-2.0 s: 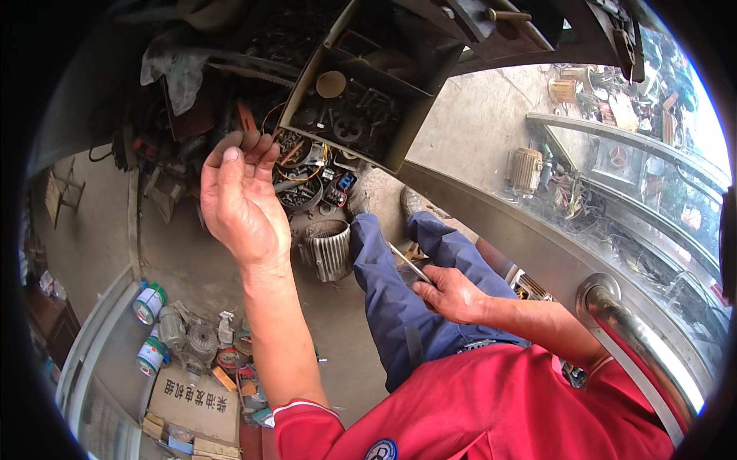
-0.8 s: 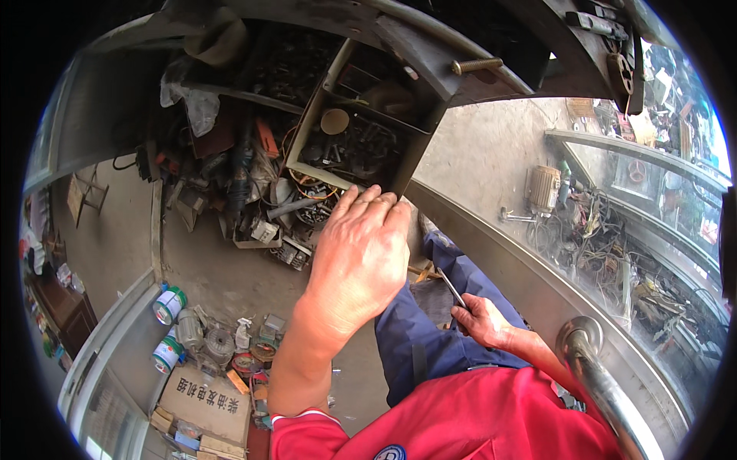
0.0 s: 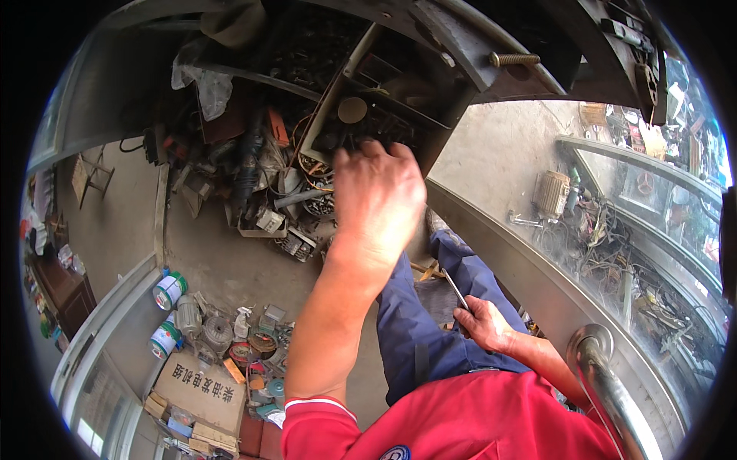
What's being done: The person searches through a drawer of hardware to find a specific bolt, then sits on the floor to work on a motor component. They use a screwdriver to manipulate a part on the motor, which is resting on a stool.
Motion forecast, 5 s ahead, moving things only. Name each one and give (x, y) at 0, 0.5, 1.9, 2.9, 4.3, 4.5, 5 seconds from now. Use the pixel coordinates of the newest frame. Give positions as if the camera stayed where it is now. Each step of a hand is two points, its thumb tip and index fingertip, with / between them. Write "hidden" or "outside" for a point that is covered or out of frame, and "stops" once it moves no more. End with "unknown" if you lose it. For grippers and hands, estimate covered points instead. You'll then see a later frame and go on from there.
left hand: (389, 168)/(388, 166) (358, 144)/(359, 149) (339, 132)/(330, 124) (365, 130)/(359, 132) (323, 145)/(316, 136) (301, 158)/(295, 149) (307, 156)/(304, 144)

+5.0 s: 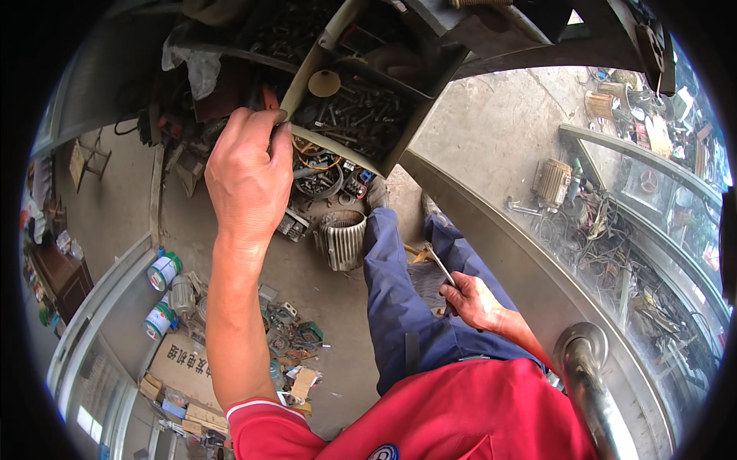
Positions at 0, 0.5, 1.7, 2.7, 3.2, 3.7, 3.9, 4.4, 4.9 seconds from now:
left hand: (281, 127)/(278, 115) (294, 119)/(297, 108) (336, 113)/(333, 118) (355, 111)/(359, 110) (341, 118)/(338, 122) (322, 112)/(326, 98) (371, 119)/(368, 119) (373, 160)/(349, 163) (368, 141)/(362, 136)

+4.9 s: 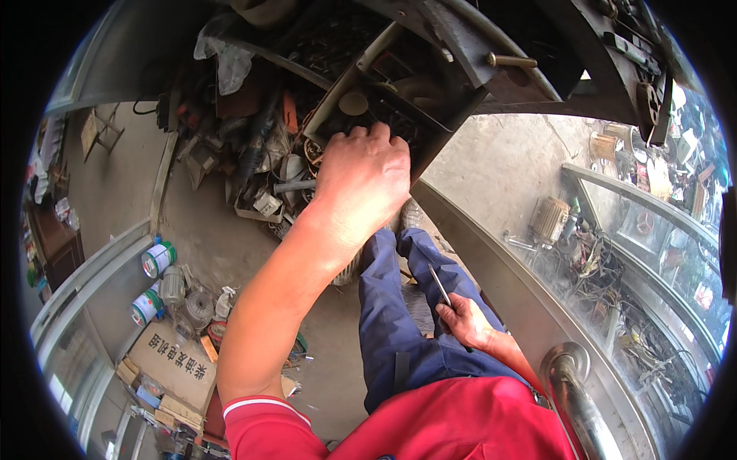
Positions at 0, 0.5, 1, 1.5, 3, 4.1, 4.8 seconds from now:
left hand: (388, 162)/(383, 158) (403, 160)/(391, 147) (389, 139)/(382, 136) (438, 89)/(433, 85) (379, 141)/(379, 141) (438, 76)/(445, 75) (440, 77)/(442, 78)

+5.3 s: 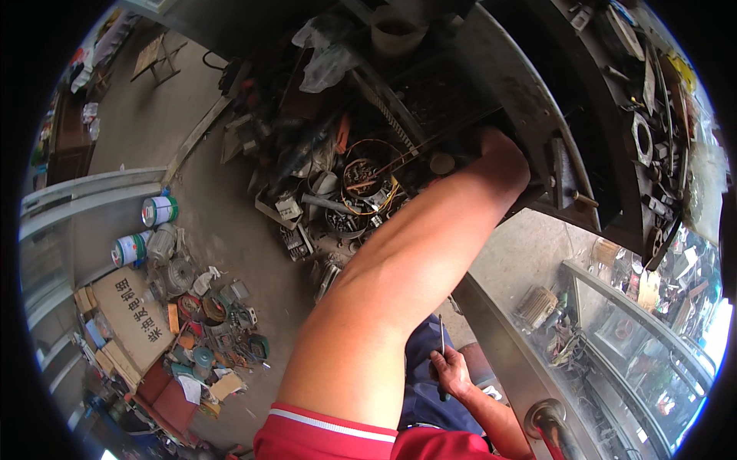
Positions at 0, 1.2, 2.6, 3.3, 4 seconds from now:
screwdriver with dark green handle: (443, 354) (438, 352) (426, 344) (425, 348) (420, 347)
stepped cylindrical metal part: hidden hidden (431, 212) (429, 185) hidden
left hand: (510, 157)/(500, 149) (519, 166)/(516, 160) (431, 182)/(458, 185) (515, 177)/(514, 161) (493, 130)/(490, 114)
right hand: (432, 352)/(431, 361) (427, 351)/(432, 361) (415, 342)/(411, 349) (413, 346)/(410, 353) (409, 349)/(408, 356)

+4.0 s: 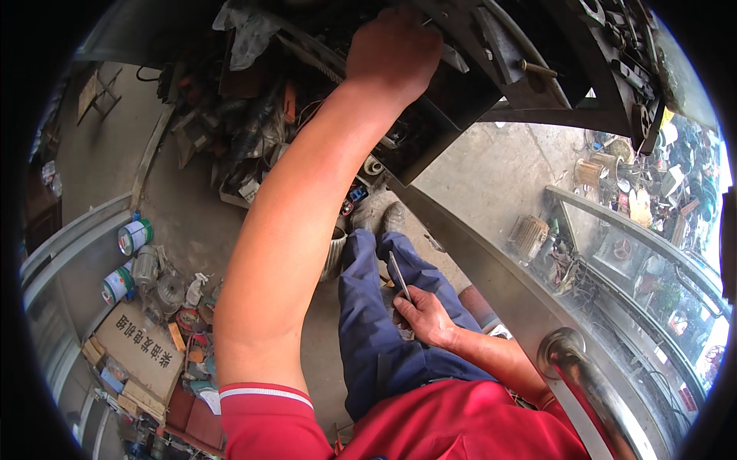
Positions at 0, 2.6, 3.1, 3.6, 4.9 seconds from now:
screwdriver with dark green handle: (408, 297) hidden hidden (444, 292) (430, 289)
left hand: (428, 45)/(422, 32) (437, 116)/(420, 85) (441, 121)/(420, 83) (465, 97)/(442, 66) (332, 290)/(335, 295)

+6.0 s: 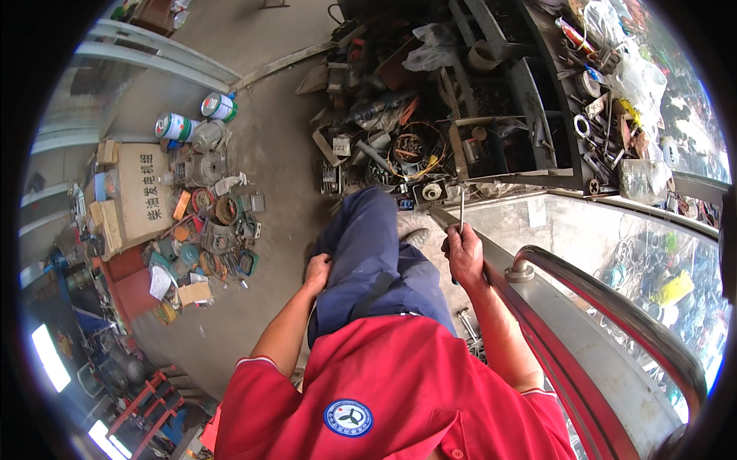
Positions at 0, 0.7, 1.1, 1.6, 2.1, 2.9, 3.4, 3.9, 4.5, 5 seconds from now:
screwdriver with dark green handle: (462, 230) (398, 252) (395, 267) (424, 214) (442, 192) (466, 189) (482, 200) (452, 208) (448, 193) (452, 191)
grey two-compartment metal drawer of bolts: (541, 109) (541, 109) (541, 109) (541, 109) (541, 109) (541, 117) (532, 117) (497, 125) stops
left hand: (330, 260)/(329, 260) (258, 197)/(260, 197) (237, 191)/(238, 192) (277, 201)/(278, 201) (296, 191)/(295, 190) (539, 104)/(532, 113) (509, 108)/(506, 112) (471, 106)/(471, 109) (468, 93)/(468, 106) (442, 74)/(461, 105)
right hand: (450, 229)/(449, 236) (392, 247)/(390, 241) (388, 259)/(385, 256) (416, 210)/(411, 209) (430, 190)/(425, 179) (491, 177)/(487, 172) (494, 190)/(489, 182) (486, 200)/(468, 192) (503, 188)/(474, 167) (503, 184)/(480, 163)

